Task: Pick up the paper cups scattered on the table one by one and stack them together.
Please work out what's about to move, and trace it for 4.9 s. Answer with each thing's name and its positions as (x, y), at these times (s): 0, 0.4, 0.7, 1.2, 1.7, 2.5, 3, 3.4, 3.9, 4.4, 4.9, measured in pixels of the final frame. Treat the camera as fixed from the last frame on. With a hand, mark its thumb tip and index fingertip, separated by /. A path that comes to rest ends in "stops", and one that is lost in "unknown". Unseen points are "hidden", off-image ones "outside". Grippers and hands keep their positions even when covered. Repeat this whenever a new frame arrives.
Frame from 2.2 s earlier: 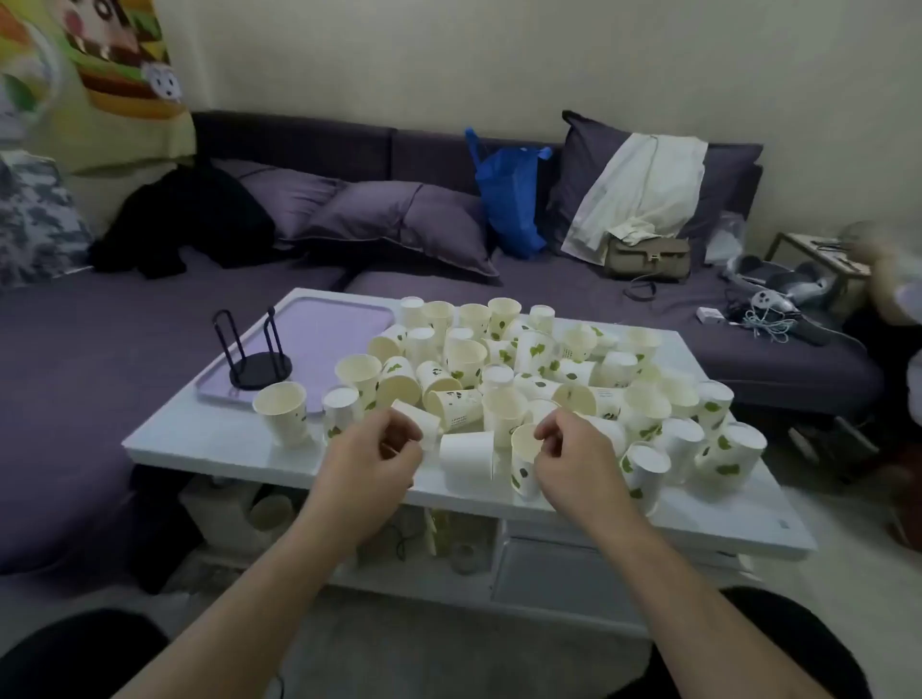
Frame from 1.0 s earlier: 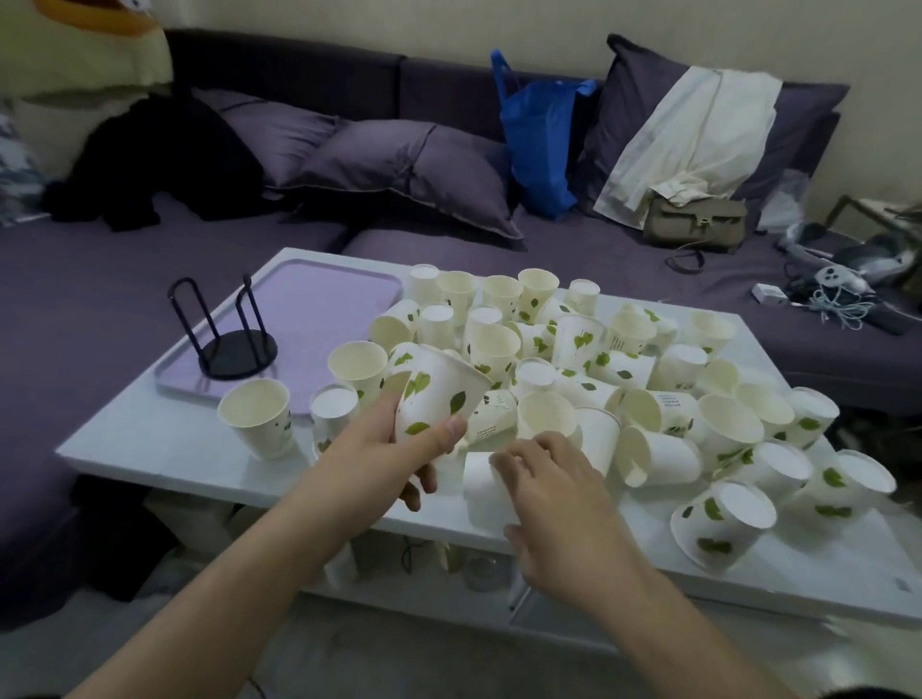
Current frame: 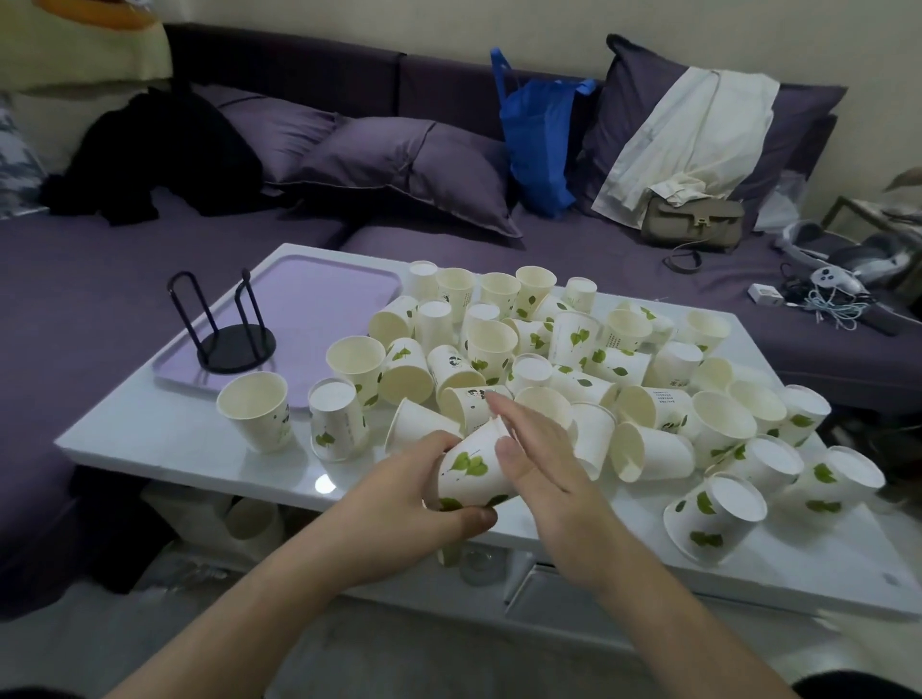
leaf-print paper cup: (470, 476) (407, 432) (347, 414) (344, 414) (431, 478) (434, 457) (442, 464) (445, 463) (457, 473) (431, 434) (427, 411)
plain white paper cup: (419, 429) (412, 430) (406, 430) (447, 417) (466, 426) hidden hidden hidden hidden hidden hidden
plain white paper cup: (592, 438) (592, 438) (592, 438) (592, 438) (592, 438) (592, 438) (584, 440) (606, 451) (487, 430) hidden hidden
left hand: (492, 516)/(480, 463) (445, 454)/(426, 399) (388, 434)/(366, 383) (387, 422)/(366, 383) (470, 506)/(458, 434) (478, 467)/(452, 414) (488, 465)/(458, 415) (493, 467)/(462, 416) (511, 484)/(483, 423) (482, 432)/(448, 401) (464, 395)/(432, 378)
right hand: (501, 436)/(481, 395) (466, 424)/(455, 381) (415, 479)/(413, 401) (444, 434)/(450, 343) (471, 416)/(486, 411) (479, 450)/(469, 396) (584, 481)/(586, 407) (589, 470)/(628, 416) (508, 451)/(495, 410) (485, 400)/(467, 354) (414, 311)/(438, 311)

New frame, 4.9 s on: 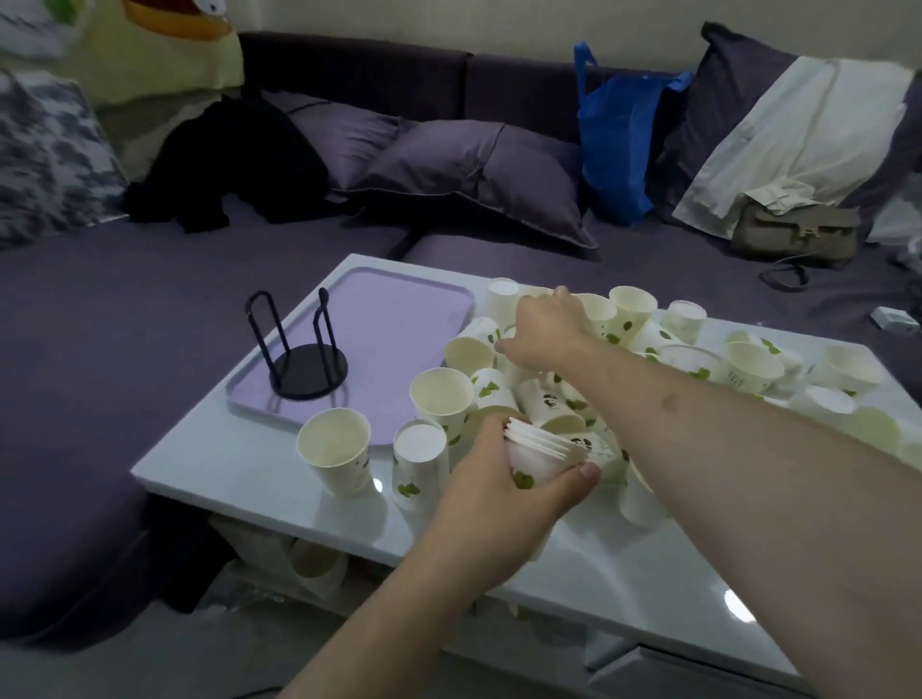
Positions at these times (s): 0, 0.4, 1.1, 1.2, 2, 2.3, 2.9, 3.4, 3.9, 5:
leaf-print paper cup: (533, 470) (539, 472) (649, 591) (662, 602) (674, 582) (686, 593) (673, 585) (679, 585) (692, 570) (761, 552)
plain white paper cup: (514, 355) (525, 356) (694, 494) (691, 508) (718, 560) hidden hidden hidden hidden hidden
plain white paper cup: (817, 535) (817, 535) (817, 535) (817, 535) (817, 535) (780, 531) (738, 534) (698, 505) (699, 517) hidden
plain white paper cup: (870, 432) (870, 432) (870, 432) (870, 432) (870, 432) (870, 432) (870, 432) (870, 432) (870, 432) (898, 412)
left hand: (592, 463)/(545, 435) (600, 464)/(551, 431) (749, 612)/(678, 482) (761, 630)/(698, 494) (746, 615)/(704, 512) (777, 620)/(697, 502) (756, 601)/(691, 505) (755, 611)/(705, 534) (747, 593)/(732, 523) (837, 569)/(782, 500)
right hand: (502, 338)/(531, 341) (510, 328)/(546, 319) (724, 566)/(689, 489) (721, 591)/(691, 506) (729, 582)/(685, 493) (853, 601)/(797, 521) (803, 582)/(762, 511) (752, 542)/(741, 485) (754, 582)/(718, 479) outside

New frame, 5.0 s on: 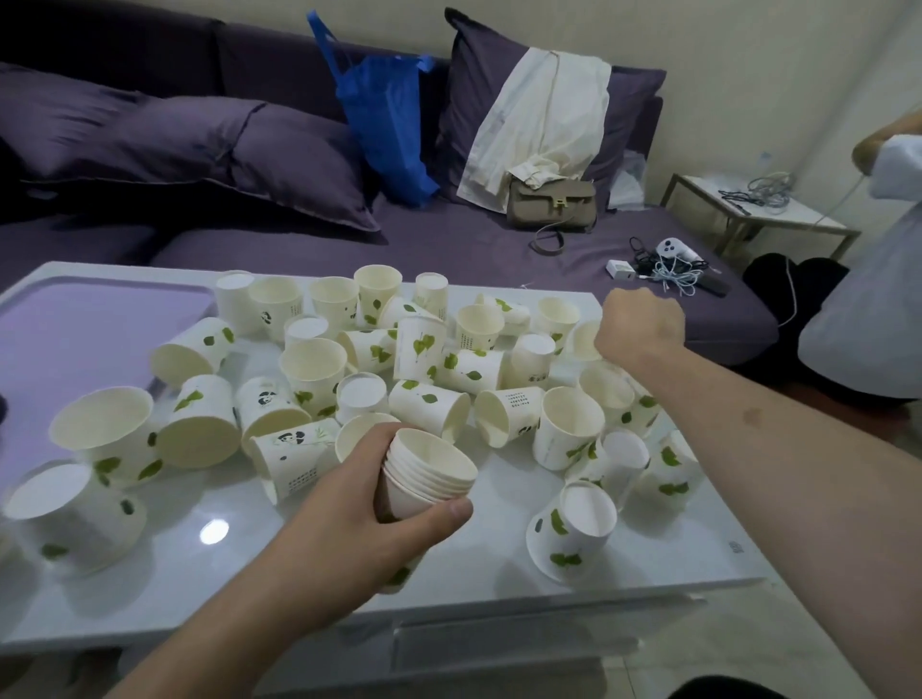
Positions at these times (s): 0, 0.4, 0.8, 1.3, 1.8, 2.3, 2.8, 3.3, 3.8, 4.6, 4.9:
leaf-print paper cup: (408, 507) (405, 541) (397, 571) (424, 542) (417, 529) (377, 541) (249, 556) outside outside (161, 494) (218, 554)
plain white paper cup: (582, 344) (538, 363) (441, 454) hidden hidden hidden hidden hidden hidden hidden hidden
plain white paper cup: (606, 389) (606, 389) (606, 389) (606, 389) (613, 353) (427, 433) (295, 476) hidden hidden hidden hidden
plain white paper cup: (236, 301) (236, 301) (236, 301) (236, 301) (236, 301) (236, 301) (236, 301) (236, 301) (210, 297) (345, 338) (299, 454)
left hand: (463, 503)/(434, 450) (466, 539)/(438, 477) (459, 574)/(428, 494) (489, 530)/(452, 467) (476, 522)/(442, 470) (447, 536)/(404, 465) (340, 540)/(307, 456) (108, 322)/(78, 311) outside (272, 491)/(237, 404) (317, 544)/(282, 452)
right hand: (624, 328)/(620, 324) (576, 356)/(546, 340) (453, 467)/(422, 464) (663, 384)/(624, 382) (653, 367)/(634, 368) (469, 442)/(469, 473) (276, 538)/(285, 419) (222, 290)/(218, 275) (223, 290)/(202, 280) (307, 387)/(323, 330) (293, 502)/(318, 384)

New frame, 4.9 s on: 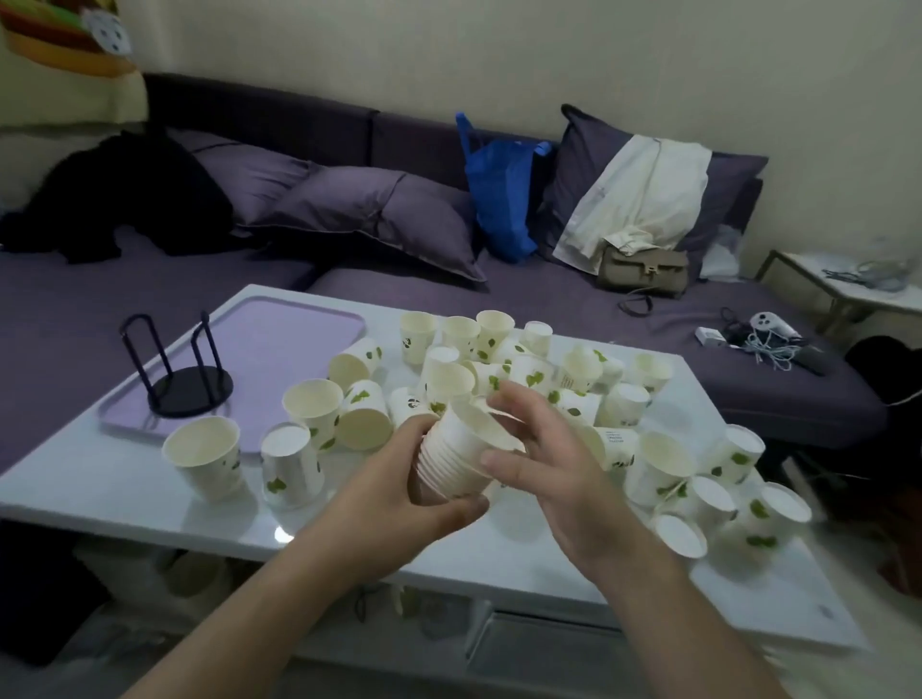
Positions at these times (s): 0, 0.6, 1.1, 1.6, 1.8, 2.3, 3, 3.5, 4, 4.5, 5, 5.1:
leaf-print paper cup: (435, 487) (429, 494) (385, 481) (396, 495) (398, 500) (409, 496) (395, 488) (394, 500) stops
plain white paper cup: (475, 437) (448, 459) hidden hidden hidden hidden hidden hidden hidden hidden hidden hidden
white paper cup with small print: (491, 455) (491, 455) (491, 455) (492, 459) (500, 424) (438, 436) (398, 452) hidden hidden hidden hidden hidden
panda-print paper cup: (205, 458) (205, 458) (205, 458) (205, 458) (205, 458) (205, 458) (205, 458) (205, 458) (217, 439) (400, 422) (403, 452) (396, 449)
left hand: (486, 500)/(465, 433) (456, 516)/(462, 438) (424, 484)/(393, 421) (428, 500)/(400, 435) (433, 493)/(403, 438) (444, 507)/(419, 433) (419, 502)/(406, 435) (351, 475)/(345, 409) (212, 437)/(206, 442) (391, 444)/(383, 446) (425, 490)/(395, 396) (415, 487)/(390, 405)
right hand: (482, 463)/(490, 391) (430, 507)/(434, 414) (528, 461)/(511, 435) (510, 455)/(509, 474) (529, 413)/(526, 431) (473, 438)/(465, 441) (401, 507)/(387, 432) (437, 517)/(386, 422) (453, 499)/(414, 417) (467, 475)/(453, 414) (463, 478)/(441, 414) (450, 487)/(423, 418)

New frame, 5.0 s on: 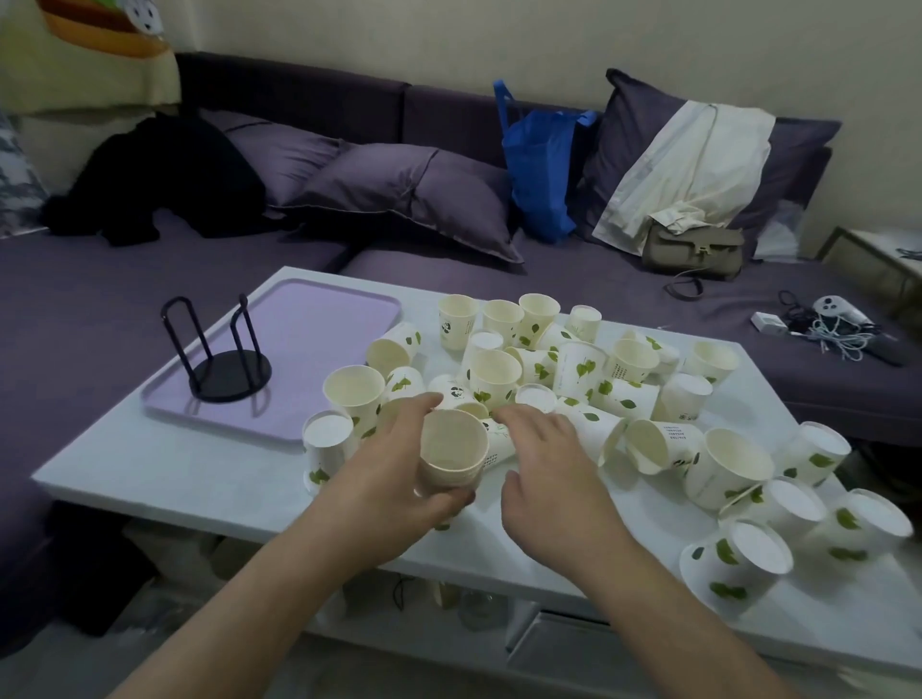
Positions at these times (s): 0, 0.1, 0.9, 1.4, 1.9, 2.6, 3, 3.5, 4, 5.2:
leaf-print paper cup: (444, 502) (439, 503) (433, 506) (437, 510) (428, 502) (424, 493) (429, 472) (430, 481) (436, 442) (468, 487)
panda-print paper cup: (498, 441) (487, 440) (517, 392) (445, 432) (429, 433) (428, 429) hidden hidden hidden hidden
panda-print paper cup: (452, 393) (452, 393) (452, 393) (452, 393) (452, 393) (465, 401) (470, 373) (426, 410) (442, 402) hidden
panda-print paper cup: (457, 321) (457, 321) (457, 321) (457, 321) (457, 321) (457, 321) (457, 321) (457, 321) (449, 320) (468, 409)
left hand: (478, 489)/(444, 387) (467, 485)/(438, 395) (468, 469)/(442, 408) (471, 484)/(449, 409) (462, 470)/(427, 406) (466, 453)/(430, 393) (474, 464)/(436, 400) (465, 455)/(434, 399) (477, 422)/(438, 360) (491, 457)/(476, 399)
right hand: (516, 475)/(492, 406) (501, 484)/(471, 409) (502, 405)/(536, 352) (437, 467)/(456, 374) (495, 439)/(481, 381) (487, 403)/(474, 392) (512, 384)/(505, 340) (470, 449)/(427, 425) (475, 329)/(449, 327) (495, 441)/(468, 403)

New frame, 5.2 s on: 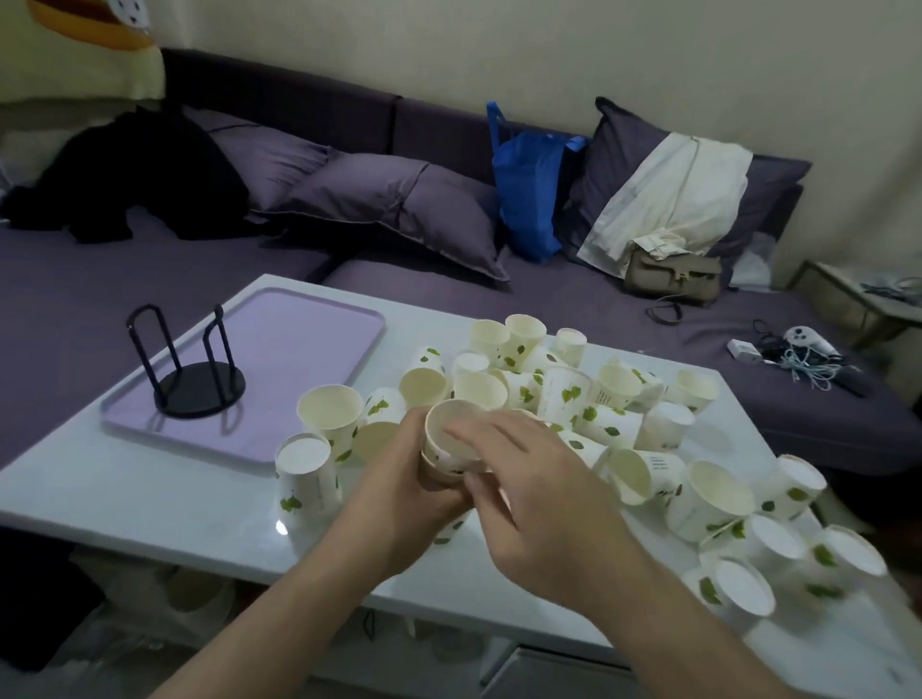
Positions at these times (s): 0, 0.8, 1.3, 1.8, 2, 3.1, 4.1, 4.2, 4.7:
leaf-print paper cup: (449, 519) (456, 488) (452, 492) (491, 531) (503, 537) (528, 524) (509, 529) stops
panda-print paper cup: (452, 437) (464, 414) (463, 413) hidden hidden hidden hidden hidden hidden
white paper cup: (488, 339) (485, 337) (481, 302) (511, 436) (523, 452) (541, 447) (524, 447) (522, 446) hidden
paper cup with green logo: (664, 427) (664, 427) (664, 427) (664, 427) (664, 427) (665, 422) (646, 383) (642, 377) (530, 438)
left hand: (475, 490)/(462, 428) (502, 442)/(471, 393) (501, 436)/(471, 392) (544, 497)/(514, 425) (541, 507)/(521, 433) (571, 495)/(544, 429) (563, 495)/(526, 425) (560, 492)/(526, 426) (550, 494)/(527, 421)
right hand: (481, 476)/(455, 434) (524, 345)/(512, 348) (515, 311)/(491, 313) (544, 447)/(535, 431) (545, 483)/(533, 435) (669, 422)/(678, 403) (635, 419)/(600, 383) (618, 414)/(594, 380) (518, 475)/(528, 392)

